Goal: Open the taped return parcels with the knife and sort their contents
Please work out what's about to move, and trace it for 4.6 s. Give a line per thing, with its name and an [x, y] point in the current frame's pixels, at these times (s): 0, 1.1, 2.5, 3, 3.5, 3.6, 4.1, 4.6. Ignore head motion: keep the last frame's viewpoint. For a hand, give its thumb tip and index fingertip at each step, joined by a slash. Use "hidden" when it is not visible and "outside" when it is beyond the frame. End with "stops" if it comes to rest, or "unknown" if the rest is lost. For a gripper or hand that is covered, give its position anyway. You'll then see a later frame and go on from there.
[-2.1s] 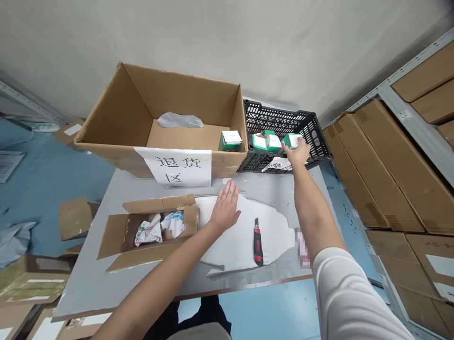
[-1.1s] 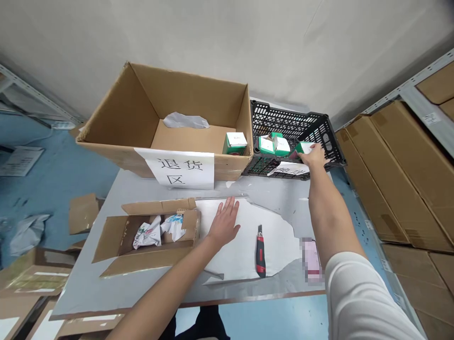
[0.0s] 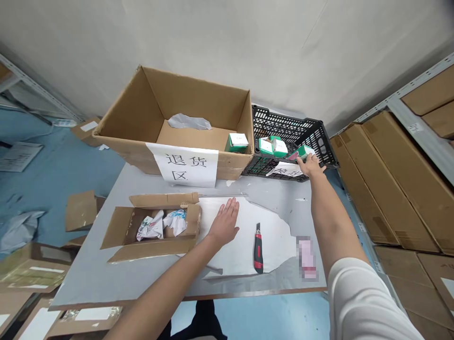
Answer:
small green and white carton: [305, 152] [315, 157] stops
open cardboard box with crumpled paper: [155, 228] [155, 228] [180, 209] [155, 201] [68, 216] [77, 211] [114, 211] [114, 211]
left hand: [236, 227]/[238, 204] [236, 229]/[240, 207] [91, 245]/[137, 239] [34, 260]/[80, 240] outside outside outside unknown
right hand: [298, 157]/[310, 153] [298, 160]/[307, 156] [211, 234]/[202, 226] [169, 231]/[154, 230] [19, 215]/[55, 199] [23, 212]/[67, 194] [50, 247]/[81, 221] [10, 282]/[43, 241]

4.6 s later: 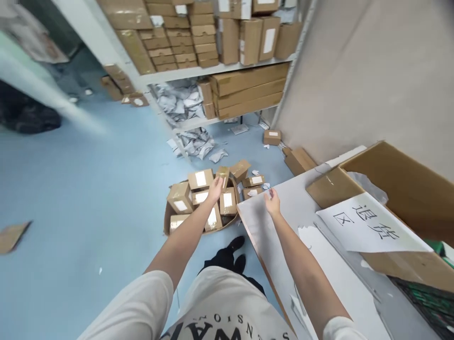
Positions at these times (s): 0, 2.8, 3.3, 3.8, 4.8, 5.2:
taped cardboard parcel with white labels: [180, 198] [152, 179] [214, 190] [335, 274] [356, 294] [346, 286]

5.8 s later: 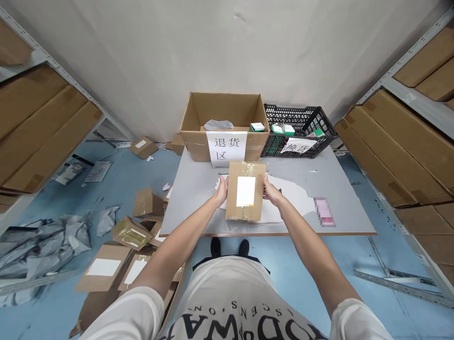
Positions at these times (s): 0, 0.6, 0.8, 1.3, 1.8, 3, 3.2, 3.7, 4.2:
taped cardboard parcel with white labels: [245, 191] [241, 190] [240, 189] [240, 189] [241, 184] [237, 190] [239, 188] [241, 182] [237, 188]
left hand: [221, 176]/[237, 175] [217, 172]/[237, 181] [217, 174]/[232, 178] [218, 159]/[225, 162] [217, 155]/[227, 163] [203, 196]/[215, 195] [202, 192]/[217, 191] [201, 177]/[216, 178] [206, 175]/[220, 185]
right hand: [265, 176]/[254, 183] [261, 173]/[248, 184] [259, 180]/[247, 183] [265, 216]/[269, 211] [266, 202]/[259, 195] unknown

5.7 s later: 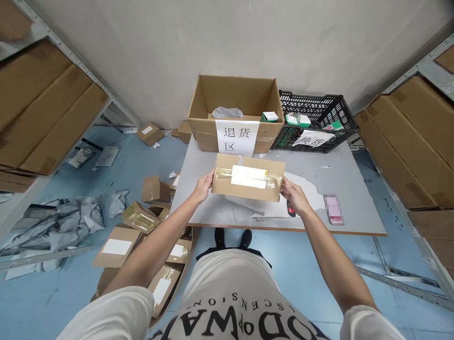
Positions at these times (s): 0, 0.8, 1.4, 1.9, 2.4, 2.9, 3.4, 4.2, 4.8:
taped cardboard parcel with white labels: [248, 178] [244, 184] stops
red and black utility knife: [291, 208] [291, 208] [291, 208] [291, 196] [289, 194] [290, 177] [227, 181] [228, 179] [230, 177]
left hand: [209, 175]/[218, 168] [212, 174]/[224, 177] [225, 185]/[223, 177] [224, 185]/[220, 175] [242, 208]/[235, 186] stops
right hand: [286, 181]/[278, 177] [273, 181]/[266, 185] [292, 191]/[293, 189] [286, 208]/[294, 200] [288, 207]/[292, 198] [290, 189]/[293, 176] [246, 182]/[237, 176] [246, 177]/[234, 176] [242, 176]/[232, 175]

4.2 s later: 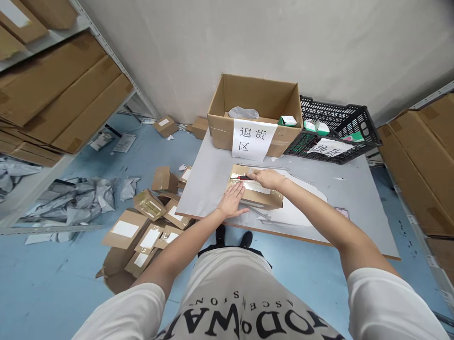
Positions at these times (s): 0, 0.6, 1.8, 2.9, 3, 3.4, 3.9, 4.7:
red and black utility knife: [245, 178] [251, 175] [272, 179] [342, 196] [339, 194] [352, 200] [341, 198] [342, 199]
left hand: [249, 210]/[245, 188] [249, 211]/[246, 187] [249, 210]/[245, 187] [249, 210]/[246, 187] [249, 210]/[246, 187] [253, 203]/[250, 181] [255, 201]/[262, 172] [255, 201]/[262, 173]
right hand: [259, 178]/[246, 176] [255, 176]/[245, 175] [273, 181]/[263, 179] [328, 198]/[310, 193] [333, 204]/[313, 195] [313, 211]/[310, 201] [300, 205]/[297, 197] [301, 210]/[296, 200]

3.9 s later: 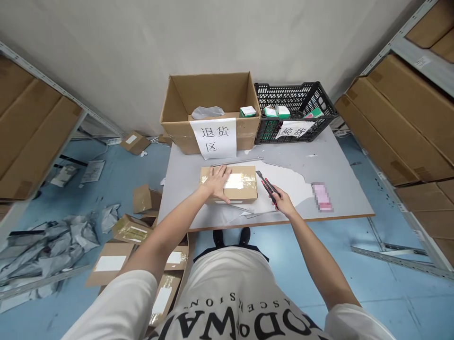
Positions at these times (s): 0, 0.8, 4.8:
red and black utility knife: [269, 188] [269, 193] [257, 160]
left hand: [229, 201]/[231, 169] [230, 200]/[231, 171] [193, 221]/[213, 223]
right hand: [272, 193]/[271, 185] [272, 198]/[269, 189] [259, 164]/[257, 163]

